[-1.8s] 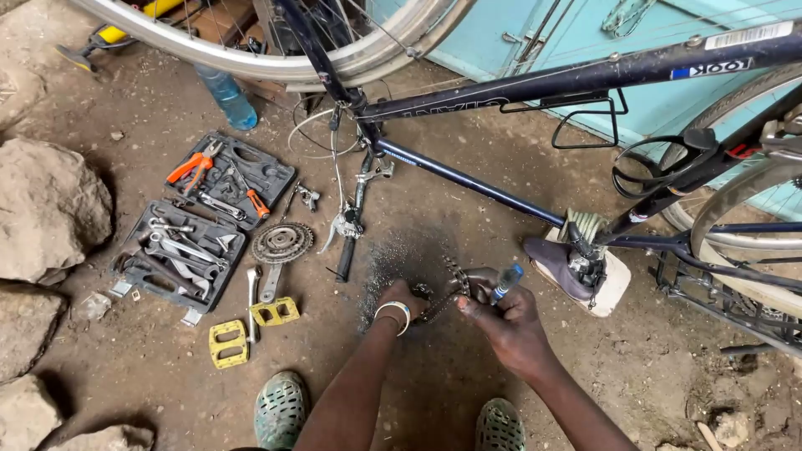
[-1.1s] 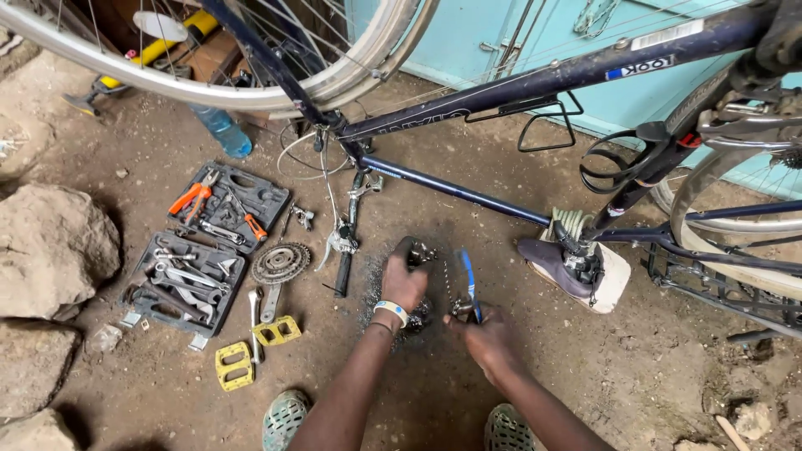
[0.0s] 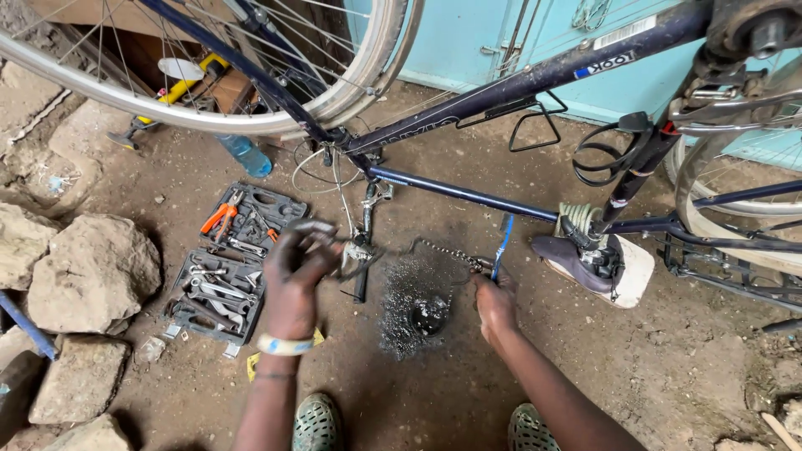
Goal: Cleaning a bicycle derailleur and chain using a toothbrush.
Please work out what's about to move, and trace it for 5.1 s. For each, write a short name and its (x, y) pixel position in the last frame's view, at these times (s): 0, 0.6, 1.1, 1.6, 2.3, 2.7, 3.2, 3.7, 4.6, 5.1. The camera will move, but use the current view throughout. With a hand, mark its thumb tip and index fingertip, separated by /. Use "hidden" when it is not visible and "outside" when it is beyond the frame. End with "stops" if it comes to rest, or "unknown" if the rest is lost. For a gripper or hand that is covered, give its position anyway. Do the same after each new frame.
blue toothbrush: (501, 248) (480, 239) (510, 239) (570, 276) (418, 270) (425, 272) (514, 298) (529, 288) (538, 301) (492, 299)
bicycle chain: (424, 246) (389, 271) (397, 256) (447, 255) (430, 294) (430, 310) (421, 296) (433, 313) (431, 309) (419, 323)
left hand: (340, 246)/(330, 227) (273, 316)/(260, 296) (263, 301)/(259, 290) (390, 297)/(403, 294) (430, 316)/(425, 312) (417, 325)/(413, 316) (416, 285)/(416, 275) (423, 306)/(408, 294) (417, 288)/(406, 288) (411, 333)/(408, 311)
right hand: (469, 272)/(467, 265) (464, 250)/(467, 240) (491, 242)/(492, 225) (489, 216)/(500, 211) (434, 273)/(437, 263) (437, 289)/(443, 285) (514, 318)/(518, 330) (527, 307)/(535, 327) (539, 318)/(550, 337) (498, 314)/(508, 333)

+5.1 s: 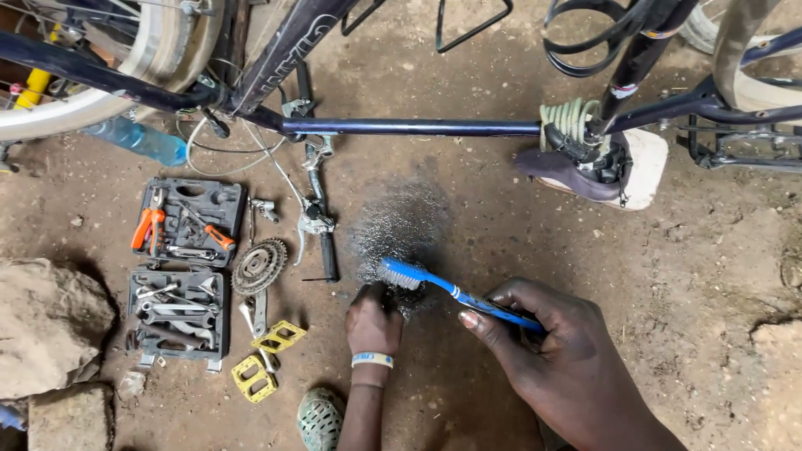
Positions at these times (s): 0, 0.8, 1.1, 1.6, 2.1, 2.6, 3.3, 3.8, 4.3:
blue toothbrush: (459, 294) (455, 291) (455, 298) (473, 284) (468, 279) (467, 228) (441, 237) (503, 241) (563, 205)
bicycle chain: (401, 297) hidden hidden hidden (413, 289) (376, 268) (356, 266) (337, 266) (329, 252)
left hand: (393, 311)/(385, 286) (400, 274)/(411, 265) (410, 282)/(411, 282) (390, 292)/(386, 296) (405, 287)/(400, 280) (343, 285)/(350, 270) (307, 290)/(308, 284) (242, 280)/(237, 270) (233, 271)/(223, 241)
right hand: (469, 317)/(489, 340) (464, 315)/(473, 325) (466, 317)/(482, 331) (482, 308)/(495, 320) (480, 299)/(495, 319) (481, 266)/(517, 293) (405, 298)/(413, 281) (437, 276)/(449, 260) (435, 249)/(449, 217)

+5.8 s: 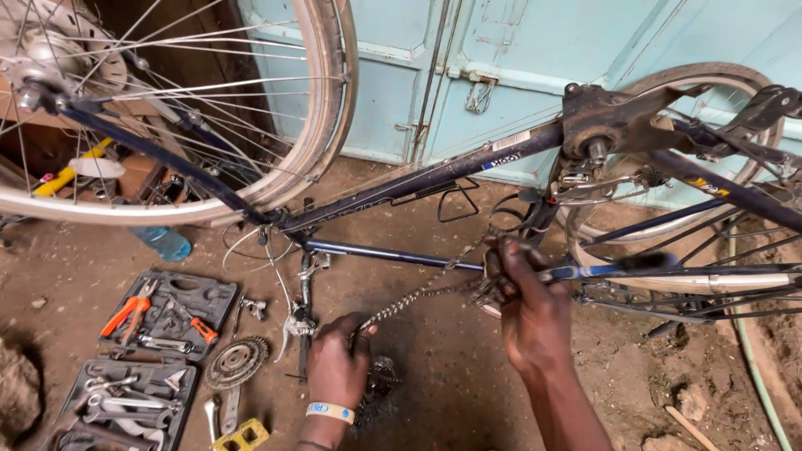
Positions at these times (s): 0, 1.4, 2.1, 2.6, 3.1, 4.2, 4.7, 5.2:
blue toothbrush: (599, 269) outside outside outside outside outside outside outside
bicycle chain: (426, 296) (727, 209) outside outside outside (728, 317) (708, 336) (708, 336)
left hand: (370, 328)/(368, 320) (709, 327)/(702, 293) outside outside outside outside outside (396, 429)/(390, 397)
right hand: (507, 249)/(502, 243) outside outside outside outside outside unknown

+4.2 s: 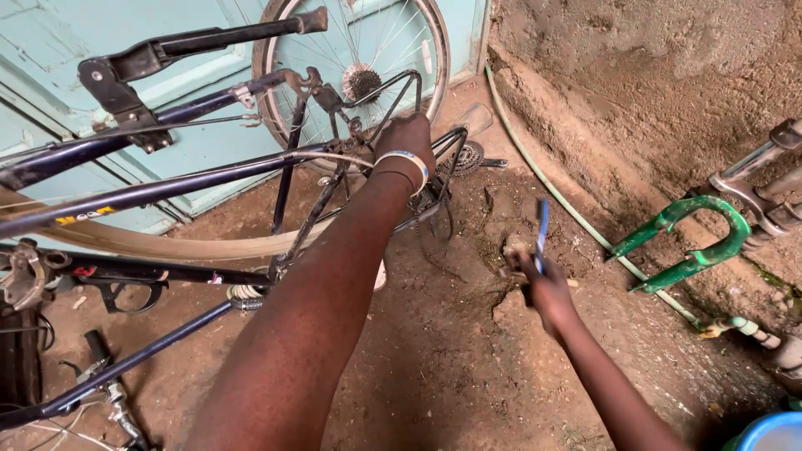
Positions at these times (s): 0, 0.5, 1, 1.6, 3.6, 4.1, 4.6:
blue toothbrush: (540, 238) (519, 315) (495, 403) outside outside outside (242, 440)
bicycle chain: (441, 200) (438, 227) (438, 227) (438, 227) hidden hidden hidden
left hand: (421, 155)/(417, 137) (350, 334)/(350, 295) outside outside outside outside outside

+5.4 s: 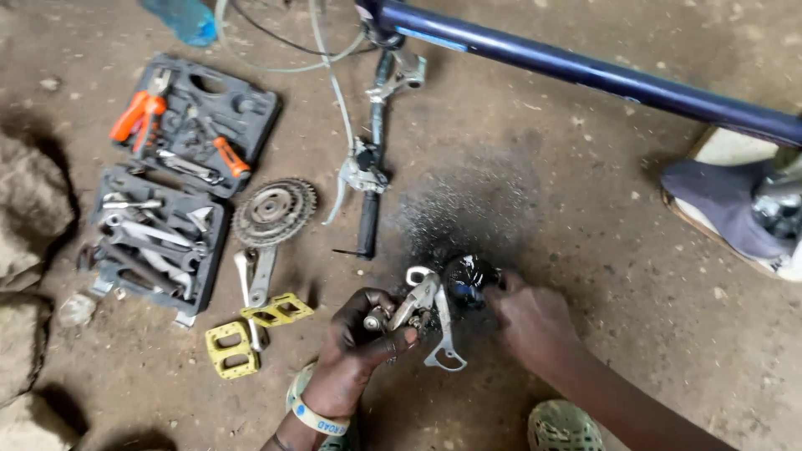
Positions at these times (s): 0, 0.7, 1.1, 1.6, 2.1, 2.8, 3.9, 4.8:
blue toothbrush: (484, 292) (491, 284) (489, 279) (501, 281) (498, 285) (507, 317) (522, 311) (533, 294)
silver metal derailleur: (420, 313) (418, 304) (409, 322) (446, 319) (460, 316) (432, 313) (461, 293) (448, 301)
left hand: (414, 329)/(397, 311) (424, 332)/(427, 303) (389, 332)/(400, 327) (423, 321)/(450, 306) (441, 306)/(451, 304) (425, 342)/(446, 303) (452, 282)/(456, 274) (439, 292)/(451, 287)
right hand: (535, 314)/(514, 291) (516, 302)/(504, 280) (508, 300)/(501, 283) (515, 294)/(513, 287) (523, 298)/(510, 294) (528, 337)/(520, 323) (542, 329)/(536, 322) (549, 307)/(543, 306)

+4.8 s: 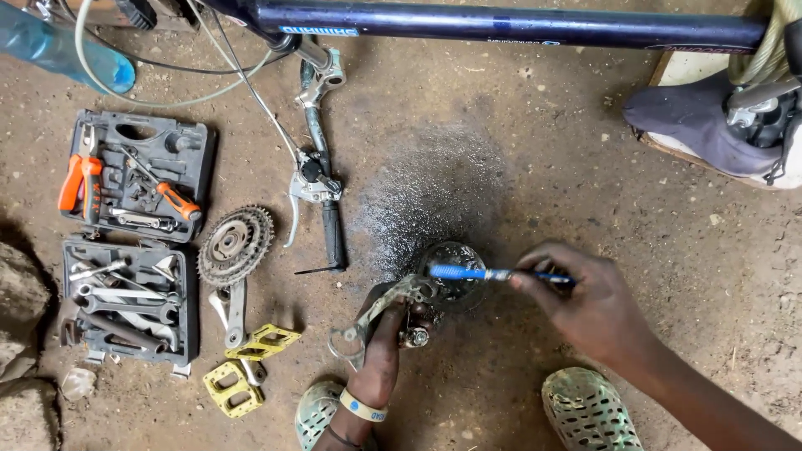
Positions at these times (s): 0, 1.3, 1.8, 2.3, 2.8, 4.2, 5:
blue toothbrush: (495, 274) (491, 294) (499, 272) (507, 289) (501, 280) (548, 252) (460, 262)
silver metal derailleur: (391, 313) (413, 313) (419, 306) (415, 294) (418, 294) (422, 289) (389, 299)
left hand: (399, 295)/(414, 284) (441, 302)/(461, 284) (439, 300)/(450, 275) (440, 280)/(453, 255) (437, 268)/(446, 244) (450, 292)/(461, 281) (432, 326)/(408, 323)
right hand: (512, 285)/(508, 284) (519, 293)/(522, 298) (524, 272)/(529, 280) (537, 288)/(535, 294) (520, 287)/(520, 291) (567, 261)/(566, 262) (493, 252)/(477, 242)

